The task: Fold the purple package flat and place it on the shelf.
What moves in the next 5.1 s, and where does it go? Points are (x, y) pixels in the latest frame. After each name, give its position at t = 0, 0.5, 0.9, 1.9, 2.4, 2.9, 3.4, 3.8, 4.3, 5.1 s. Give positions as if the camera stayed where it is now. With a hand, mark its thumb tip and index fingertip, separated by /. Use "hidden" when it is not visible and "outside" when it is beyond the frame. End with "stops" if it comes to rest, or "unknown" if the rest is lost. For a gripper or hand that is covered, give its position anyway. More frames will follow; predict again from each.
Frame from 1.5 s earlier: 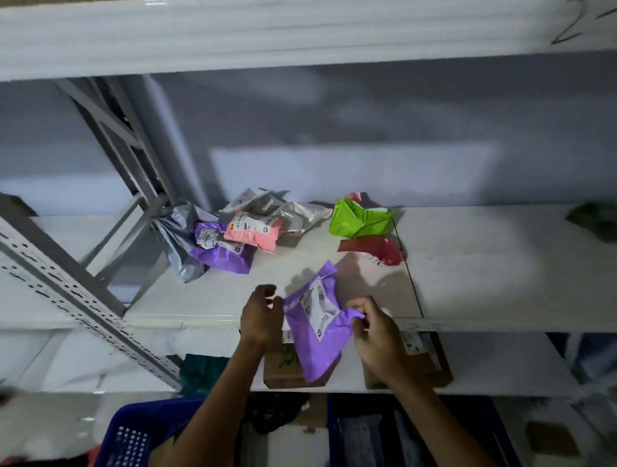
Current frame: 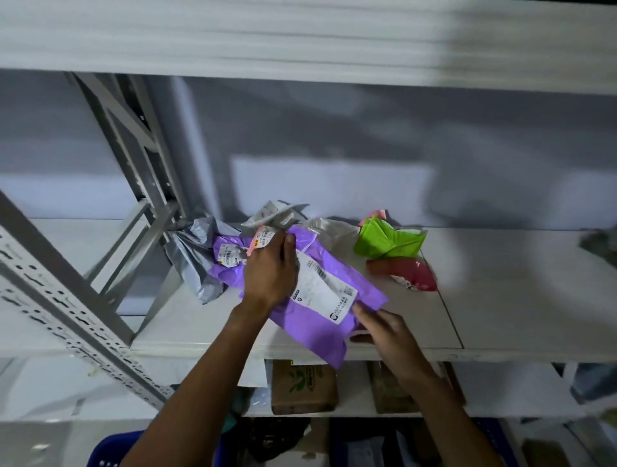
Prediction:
purple mailer with white label: (318, 299) (326, 331) (352, 338) (346, 303) (343, 309) (345, 314) (344, 311) stops
left hand: (288, 234)/(290, 249) (300, 264)/(297, 284) (313, 294)/(307, 311) (331, 303)/(315, 287) (338, 301)/(335, 297) (338, 300)/(337, 290) (340, 298)/(339, 277) (339, 300)/(339, 276) (340, 326)/(334, 303) (338, 317)/(337, 289)
right hand: (357, 307)/(346, 316) (373, 328)/(372, 360) (359, 371)/(354, 359) (368, 332)/(377, 317) (345, 299)/(347, 289) (343, 293)/(344, 282) (344, 296)/(345, 280) (346, 297)/(348, 279) (342, 317)/(342, 296) (340, 307)/(341, 289)

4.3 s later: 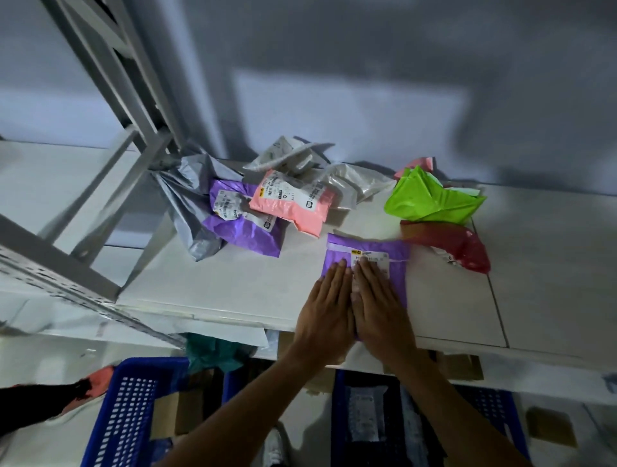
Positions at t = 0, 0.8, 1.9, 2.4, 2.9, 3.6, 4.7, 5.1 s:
purple mailer with white label: (362, 283) (365, 280) (363, 282) (367, 288) (363, 289) (361, 290) (366, 297) (357, 294)
left hand: (355, 304)/(351, 274) (355, 291)/(357, 258) (354, 275)/(348, 253) (354, 295)/(357, 265) (351, 298)/(337, 269) (353, 273)/(350, 248) (342, 290)/(335, 262) (340, 289)/(330, 263)
right hand: (359, 292)/(362, 267) (359, 279)/(362, 258) (367, 267)/(375, 246) (358, 295)/(361, 268) (363, 302)/(378, 273) (363, 272)/(368, 251) (354, 288)/(359, 263) (360, 289)/(369, 263)

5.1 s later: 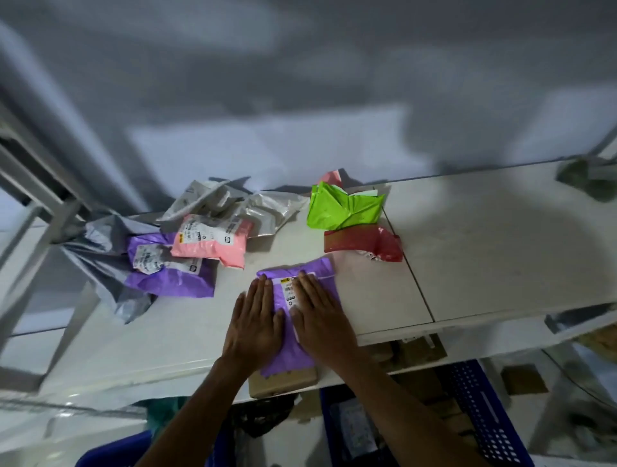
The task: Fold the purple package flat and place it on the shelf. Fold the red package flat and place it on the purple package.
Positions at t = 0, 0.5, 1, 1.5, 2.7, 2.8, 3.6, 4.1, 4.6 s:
purple mailer with white label: (294, 312) (297, 315) (300, 311) (321, 303) (364, 287) stops
red mailer with white label: (364, 242) (364, 242) (364, 242) (363, 241) (341, 249) (342, 269) (320, 292) (284, 277) (294, 274)
left hand: (278, 311)/(266, 288) (295, 321)/(280, 294) (294, 315)/(280, 286) (320, 336)/(313, 308) (309, 274)/(282, 256) (299, 266)/(268, 247) (260, 293)/(270, 303) (242, 315)/(265, 316) (250, 321)/(269, 314)
right hand: (295, 306)/(299, 279) (302, 309)/(303, 286) (302, 304)/(305, 279) (351, 263)/(357, 243) (377, 261)/(373, 262) (370, 272)/(366, 269) (345, 243)/(339, 245) (333, 259)/(323, 265) (351, 273)/(349, 260)

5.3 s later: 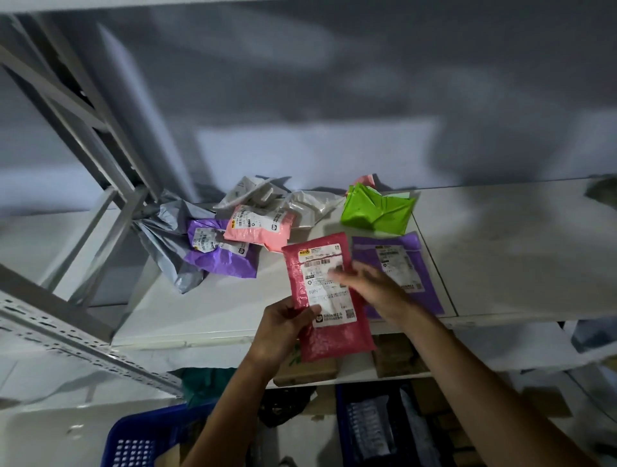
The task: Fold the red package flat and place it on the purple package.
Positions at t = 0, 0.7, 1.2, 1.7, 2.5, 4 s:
red mailer with white label: (326, 295) (325, 319) (323, 288) (320, 291) (319, 284) (323, 282)
left hand: (320, 309)/(322, 301) (306, 273)/(305, 276) (316, 300)/(316, 294) (325, 311)/(317, 294) (315, 304)/(313, 279) (333, 312)/(323, 294)
right hand: (327, 273)/(323, 270) (328, 326)/(324, 314) (335, 303)/(333, 306) (337, 302)/(337, 286) (323, 297)/(324, 280) (301, 287)/(300, 265)

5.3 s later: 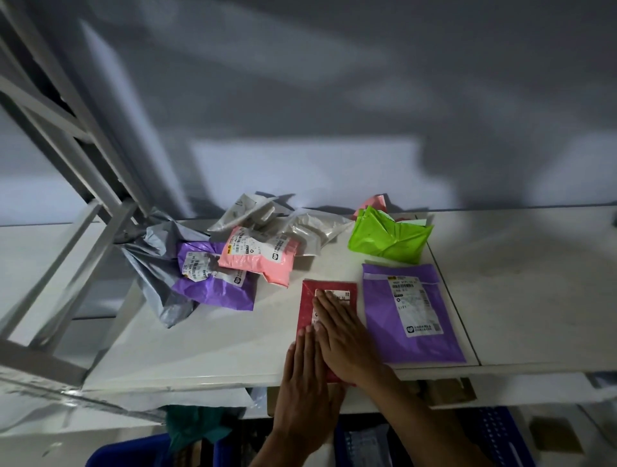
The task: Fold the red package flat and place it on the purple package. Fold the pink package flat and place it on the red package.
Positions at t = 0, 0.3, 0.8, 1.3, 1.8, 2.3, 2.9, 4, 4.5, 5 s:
red mailer with white label: (326, 325) (327, 323) (328, 325) (328, 330) (339, 340) (397, 315) stops
pink mailer with white label: (259, 254) (259, 254) (259, 254) (259, 254) (259, 254) (259, 254) (259, 254) (261, 257) (278, 336) (299, 335)
left hand: (343, 383)/(322, 339) (342, 388)/(321, 344) (343, 398)/(324, 340) (324, 393)/(317, 348) (342, 419)/(335, 370) (328, 407)/(323, 367) (316, 386)/(321, 363) (304, 348)/(315, 353) (270, 312)/(280, 318) (292, 332)/(293, 320)
right hand: (319, 322)/(317, 300) (316, 331)/(318, 308) (313, 357)/(321, 325) (323, 393)/(325, 359) (343, 368)/(341, 350) (415, 333)/(421, 313) (378, 329)/(383, 304) (284, 285)/(280, 292) (292, 375)/(296, 388) (323, 356)/(318, 355)

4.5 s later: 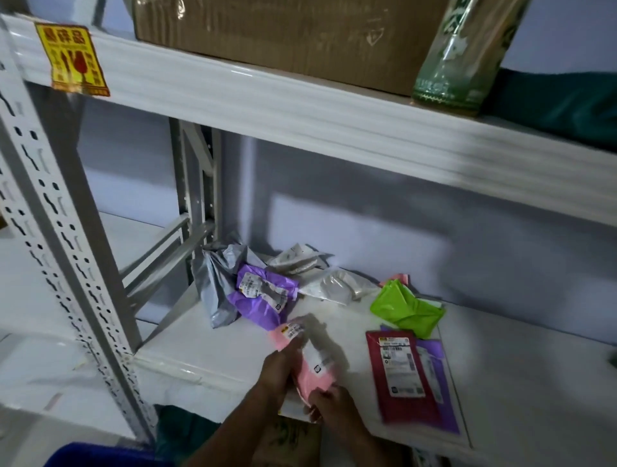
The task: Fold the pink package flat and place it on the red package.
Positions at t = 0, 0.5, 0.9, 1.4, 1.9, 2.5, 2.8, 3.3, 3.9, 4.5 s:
pink mailer with white label: (305, 360) (324, 364) (331, 372) (336, 368) (335, 368) (336, 366) (335, 367) (335, 368) (333, 367) (334, 362)
left hand: (307, 336)/(308, 346) (320, 357)/(321, 349) (329, 369)/(308, 334) (332, 379)/(338, 353) (332, 383)/(335, 354) (334, 386)/(338, 352) (335, 382)/(335, 354) (333, 389)/(332, 357) (335, 360)/(338, 337) (336, 350)/(337, 332)
right hand: (309, 397)/(307, 413) (340, 386)/(334, 386) (335, 400)/(332, 394) (349, 375)/(349, 351) (336, 369)/(339, 347) (328, 374)/(338, 350) (322, 388)/(332, 362) (322, 391)/(331, 363) (328, 365)/(337, 339) (327, 366)/(340, 335)

